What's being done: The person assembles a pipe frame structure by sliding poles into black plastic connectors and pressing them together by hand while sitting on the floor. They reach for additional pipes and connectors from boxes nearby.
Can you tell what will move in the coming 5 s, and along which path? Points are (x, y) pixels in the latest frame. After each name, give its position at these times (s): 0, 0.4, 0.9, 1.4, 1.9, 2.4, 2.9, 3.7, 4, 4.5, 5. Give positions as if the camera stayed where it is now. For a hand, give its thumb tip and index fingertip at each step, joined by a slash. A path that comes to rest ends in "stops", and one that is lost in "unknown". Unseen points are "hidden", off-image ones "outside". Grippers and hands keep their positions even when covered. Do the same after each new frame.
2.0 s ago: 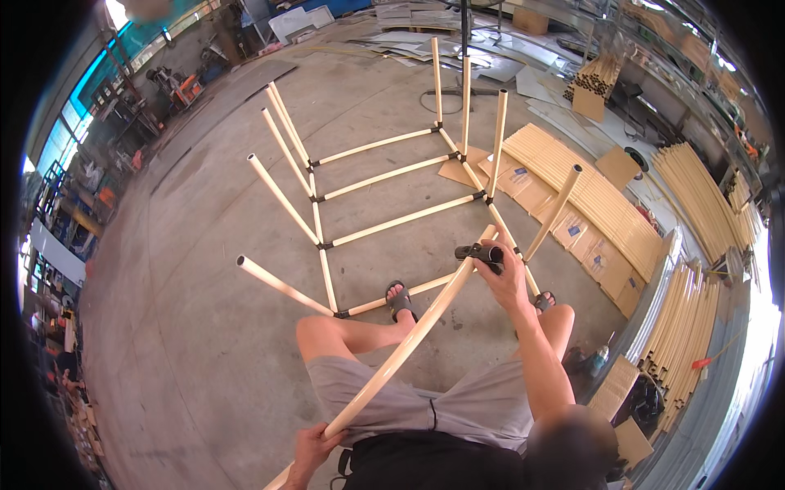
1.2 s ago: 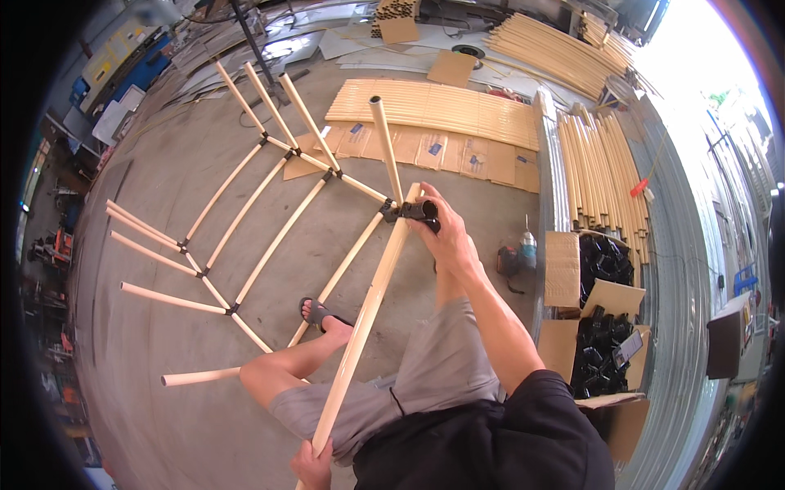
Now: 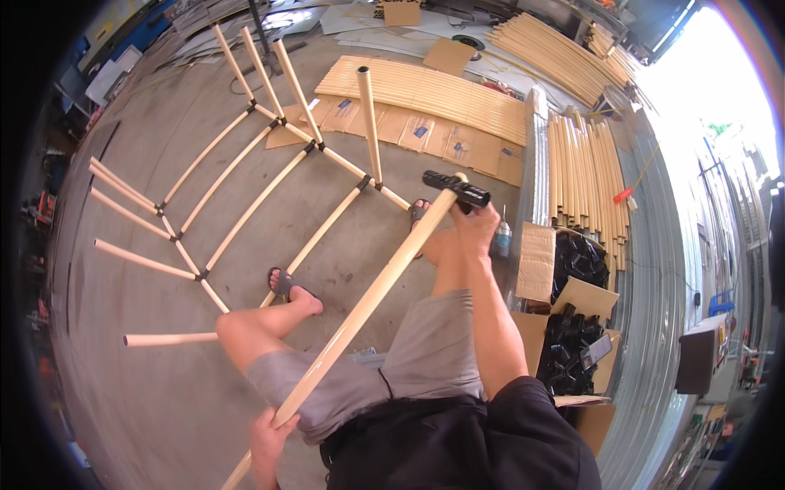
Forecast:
long beige pipe: (340, 341) (322, 346) hidden (202, 384) (328, 318) (362, 317) (399, 317) (420, 308) (424, 310) (414, 311) (426, 302)
black pipe connector: (456, 190) (509, 174) (420, 215) (485, 270) (495, 329) (483, 327) (501, 333) (547, 372) hidden hidden hidden
black pipe connector: hidden hidden hidden hidden hidden (571, 317) (571, 317) (571, 317) (571, 317) (576, 312) (577, 254)
left hand: (296, 418)/(279, 417) (239, 421)/(227, 417) unknown
right hand: (451, 205)/(461, 197) (494, 181)/(498, 182) (418, 224)/(422, 217) (489, 266)/(486, 262) (495, 336)/(488, 320) (480, 333)/(474, 314) (502, 332)/(499, 326) (528, 368)/(541, 370) (544, 323)/(555, 329) (568, 313)/(561, 319) (566, 260)/(560, 266)

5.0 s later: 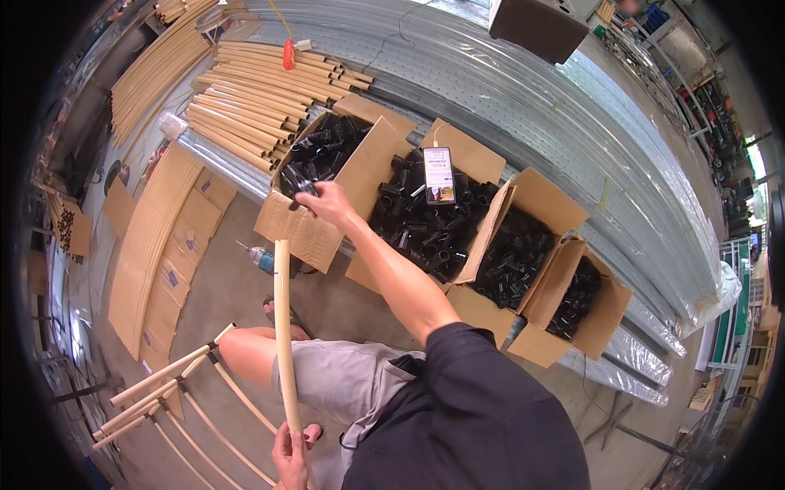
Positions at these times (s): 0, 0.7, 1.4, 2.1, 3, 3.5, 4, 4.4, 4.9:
long beige pipe: (292, 410) (269, 392) (266, 410) (296, 435) (319, 418) (308, 421) (309, 416) (313, 417) (315, 420)
black pipe connector: (298, 184) (402, 235) hidden hidden hidden hidden hidden hidden hidden
black pipe connector: hidden hidden hidden (582, 262) (263, 254) (217, 278) (210, 272) stops
left hand: (299, 432)/(296, 421) (289, 429)/(278, 416) (292, 437)/(290, 427) (311, 447)/(322, 446) (313, 454)/(305, 448) (298, 453)/(285, 450) (298, 447)/(282, 444) stops
right hand: (304, 197)/(311, 202) (395, 245)/(405, 232) (581, 301)/(579, 291) (582, 272)/(588, 261) (269, 267)/(275, 253) (218, 284)/(224, 267) (222, 276)/(213, 257) (228, 271)/(217, 253) (230, 274)/(218, 256)

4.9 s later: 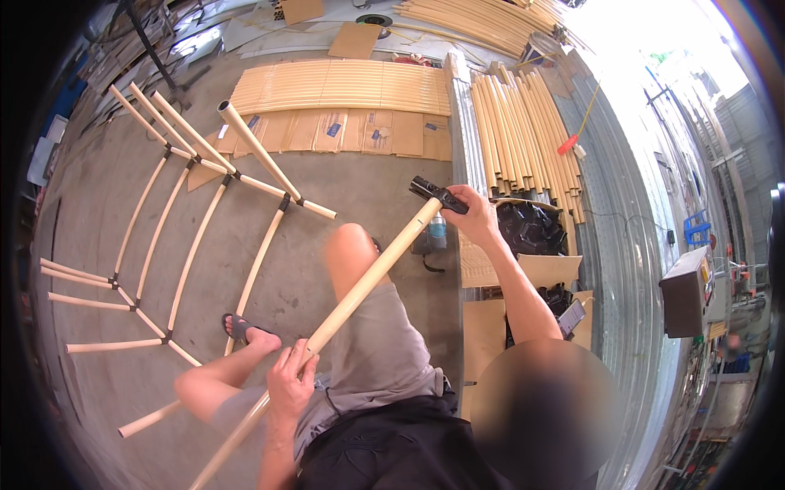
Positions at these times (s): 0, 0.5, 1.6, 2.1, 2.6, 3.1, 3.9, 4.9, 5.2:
long beige pipe: (313, 347) (314, 330) (295, 355) stops
black pipe connector: (438, 195) (478, 190) (308, 304) (308, 307) (300, 321) (300, 326) (306, 307) (302, 259) (353, 254)
left hand: (316, 361)/(305, 342) (316, 339)/(307, 321) (291, 323)/(293, 306) (295, 325)/(286, 303) (290, 336)/(283, 326) (289, 339)/(279, 327) (311, 321)/(303, 308) (295, 261)/(292, 251) (350, 262)/(352, 249)
right hand: (444, 212)/(451, 193) (483, 200)/(473, 197) (333, 295)/(309, 308) (331, 300)/(308, 313) (315, 340)/(304, 305) (314, 322)/(303, 307) (322, 307)/(314, 288) (309, 263)/(303, 250) (370, 265)/(363, 249)

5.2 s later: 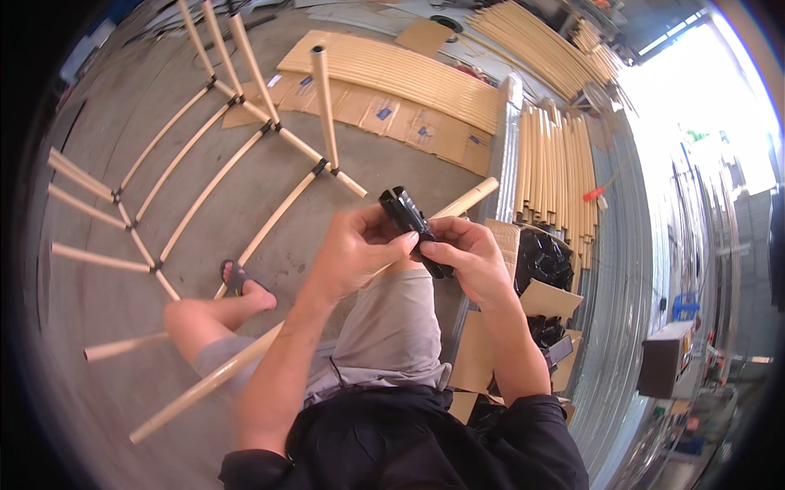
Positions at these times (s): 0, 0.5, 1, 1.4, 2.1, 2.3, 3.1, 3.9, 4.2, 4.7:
long beige pipe: (313, 309) (313, 309) (339, 283) (344, 290) (354, 288) (352, 285) (354, 277) (310, 259) (316, 259) (330, 260)
black pipe connector: (415, 230) (520, 188) (492, 190) (499, 185) (498, 186) (491, 188) (458, 210) (416, 196) (422, 200) (430, 202)
left hand: (415, 236)/(415, 225) (394, 256)/(383, 227) (388, 273)/(384, 250) (389, 276)/(389, 253) (391, 277)/(390, 253) (391, 274)/(389, 247) (387, 274)/(388, 249) (349, 266)/(341, 242) (359, 265)/(346, 242) (365, 262)/(355, 242)
right hand: (428, 245)/(421, 229) (517, 198)/(526, 193) (494, 199)/(500, 196) (501, 200)/(507, 191) (499, 201)/(506, 187) (497, 205)/(501, 186) (460, 234)/(464, 204) (478, 347)/(479, 344) (531, 347)/(532, 350) (510, 339)/(523, 345)

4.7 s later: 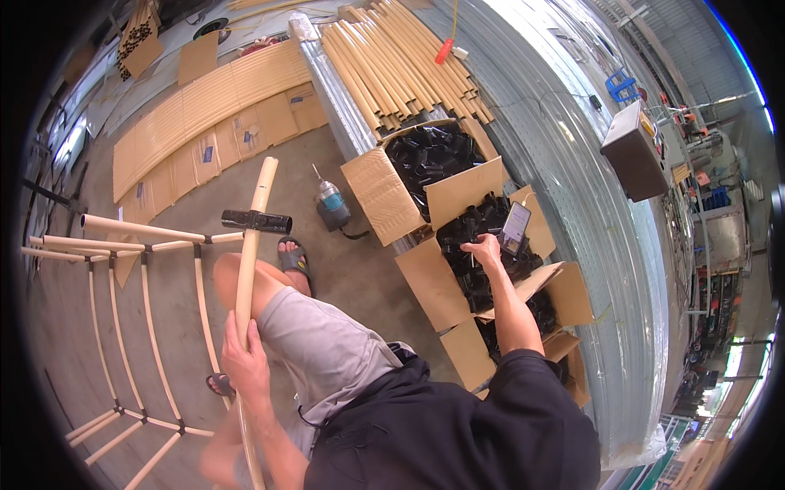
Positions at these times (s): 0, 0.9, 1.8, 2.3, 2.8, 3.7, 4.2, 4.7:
long beige pipe: (243, 331) (255, 341) (260, 336) (261, 340) (262, 339) (259, 341) (256, 345) (252, 344)
black pipe connector: (256, 222) (273, 213) stops
black pipe connector: (473, 241) (344, 147) (301, 146) (307, 150) (309, 145) (293, 162) (282, 174) (287, 180)
left hand: (250, 324)/(233, 313) (269, 314)/(249, 299) (273, 315)/(251, 299) (275, 316)/(254, 298) (275, 316)/(255, 300) (273, 318)/(252, 302) stops
right hand: (461, 246)/(479, 240) (344, 144)/(350, 150) (295, 143)/(312, 142) (297, 145)/(315, 142) (306, 134)/(314, 141) (305, 181)/(289, 158) (299, 189)/(278, 165) (303, 191)/(286, 162)

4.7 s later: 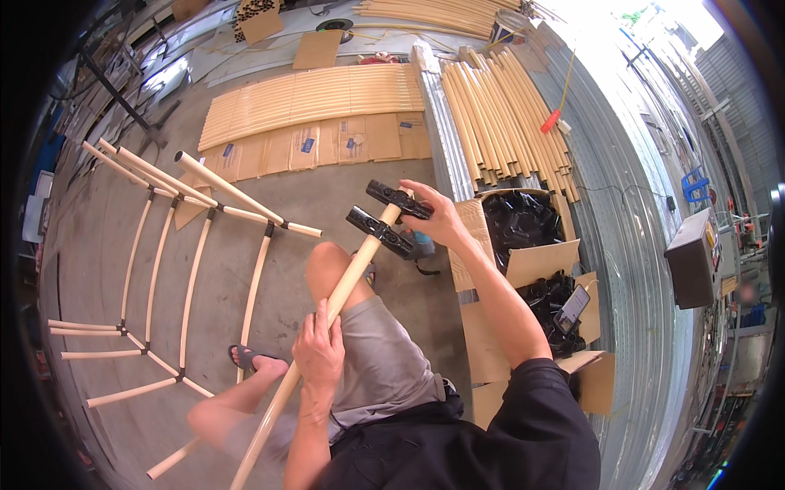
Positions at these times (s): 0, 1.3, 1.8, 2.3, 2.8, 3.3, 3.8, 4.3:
long beige pipe: (313, 336) (291, 400) (293, 402) (317, 405) (192, 336) (70, 249) (74, 237) (163, 287)
black pipe connector: (379, 232) (384, 229) (385, 228) (353, 210) (185, 70) hidden hidden hidden
black pipe connector: (399, 201) (421, 186) (419, 187) (359, 186) (195, 45) hidden hidden hidden
left hand: (337, 321)/(323, 299) (313, 391)/(297, 387) (315, 395)/(303, 394) (332, 409)/(324, 414) (201, 330)/(205, 344) (71, 146)/(74, 161) (65, 176)/(69, 182) (76, 220)/(95, 217)
right hand: (410, 217)/(403, 185) (430, 203)/(424, 176) (426, 201)/(419, 171) (437, 207)/(445, 189) (414, 269)/(414, 253) (255, 484)/(227, 453) (225, 395)/(236, 387) (458, 387)/(458, 375)

